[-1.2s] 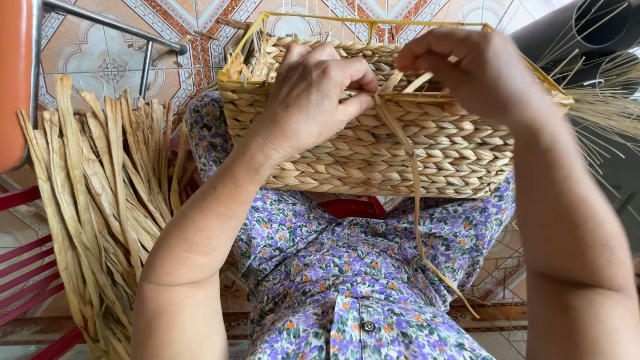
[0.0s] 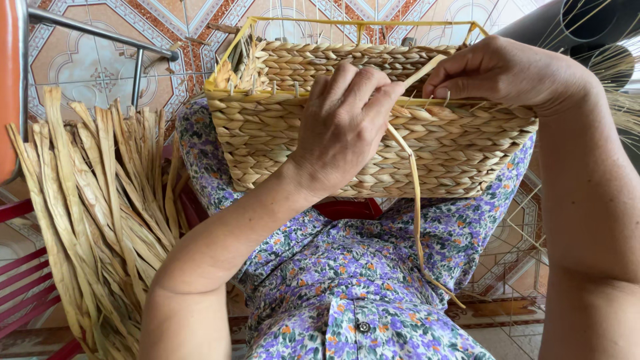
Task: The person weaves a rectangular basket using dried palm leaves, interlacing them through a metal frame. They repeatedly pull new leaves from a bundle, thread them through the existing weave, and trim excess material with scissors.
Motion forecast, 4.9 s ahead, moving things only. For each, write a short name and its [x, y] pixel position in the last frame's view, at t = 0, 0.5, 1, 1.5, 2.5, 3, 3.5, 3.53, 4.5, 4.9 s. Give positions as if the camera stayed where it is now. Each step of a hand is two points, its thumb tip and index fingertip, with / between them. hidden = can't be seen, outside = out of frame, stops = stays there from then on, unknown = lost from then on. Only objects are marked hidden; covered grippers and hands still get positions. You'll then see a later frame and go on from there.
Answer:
long dried palm leaf strand: [417, 205] [417, 205] [417, 205] [417, 205] [417, 205] [413, 213] [546, 198] [544, 188] [583, 152] [536, 166]
shorter dried palm leaf strand: [424, 70] [423, 75] [430, 90] [440, 95] [449, 150] [414, 183] stops
left hand: [388, 106]/[395, 90] [398, 122]/[407, 104] [420, 104]/[424, 94] [402, 77]/[403, 77] [346, 119]/[366, 99] [364, 82]/[356, 84] [394, 101]/[395, 96] [393, 103]/[394, 96] [406, 96]/[407, 90] [273, 77]/[264, 41]
right hand: [441, 93]/[427, 92] [436, 87]/[427, 94] [433, 77]/[420, 84] [443, 64]/[444, 60] [516, 198]/[514, 185] [419, 176]/[401, 166] [461, 126]/[457, 101] [446, 120]/[441, 93] [487, 138]/[478, 134] [454, 154]/[450, 143]

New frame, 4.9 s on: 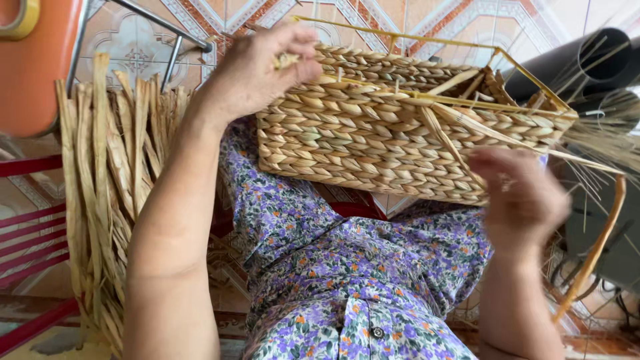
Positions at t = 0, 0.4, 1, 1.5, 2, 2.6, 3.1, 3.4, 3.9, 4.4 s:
long dried palm leaf strand: [612, 172] [612, 172] [612, 172] [612, 172] [612, 172] [612, 172] [612, 172] [612, 172] [592, 129] [613, 130]
left hand: [319, 68]/[315, 34] [323, 93]/[311, 84] [298, 79]/[306, 70] [307, 78]/[289, 92] [294, 80]/[309, 58] [295, 83]/[299, 62] [299, 82]/[299, 64] [291, 80]/[295, 65] [298, 62]/[298, 60] [318, 84]/[321, 65]
right hand: [481, 160]/[479, 147] [349, 137]/[339, 101] [344, 147]/[337, 106] [329, 151]/[336, 95] [368, 152]/[367, 115] [367, 140]/[378, 102] [375, 153]/[384, 106] [362, 152]/[385, 98] [475, 124]/[489, 106] [493, 144]/[498, 144]

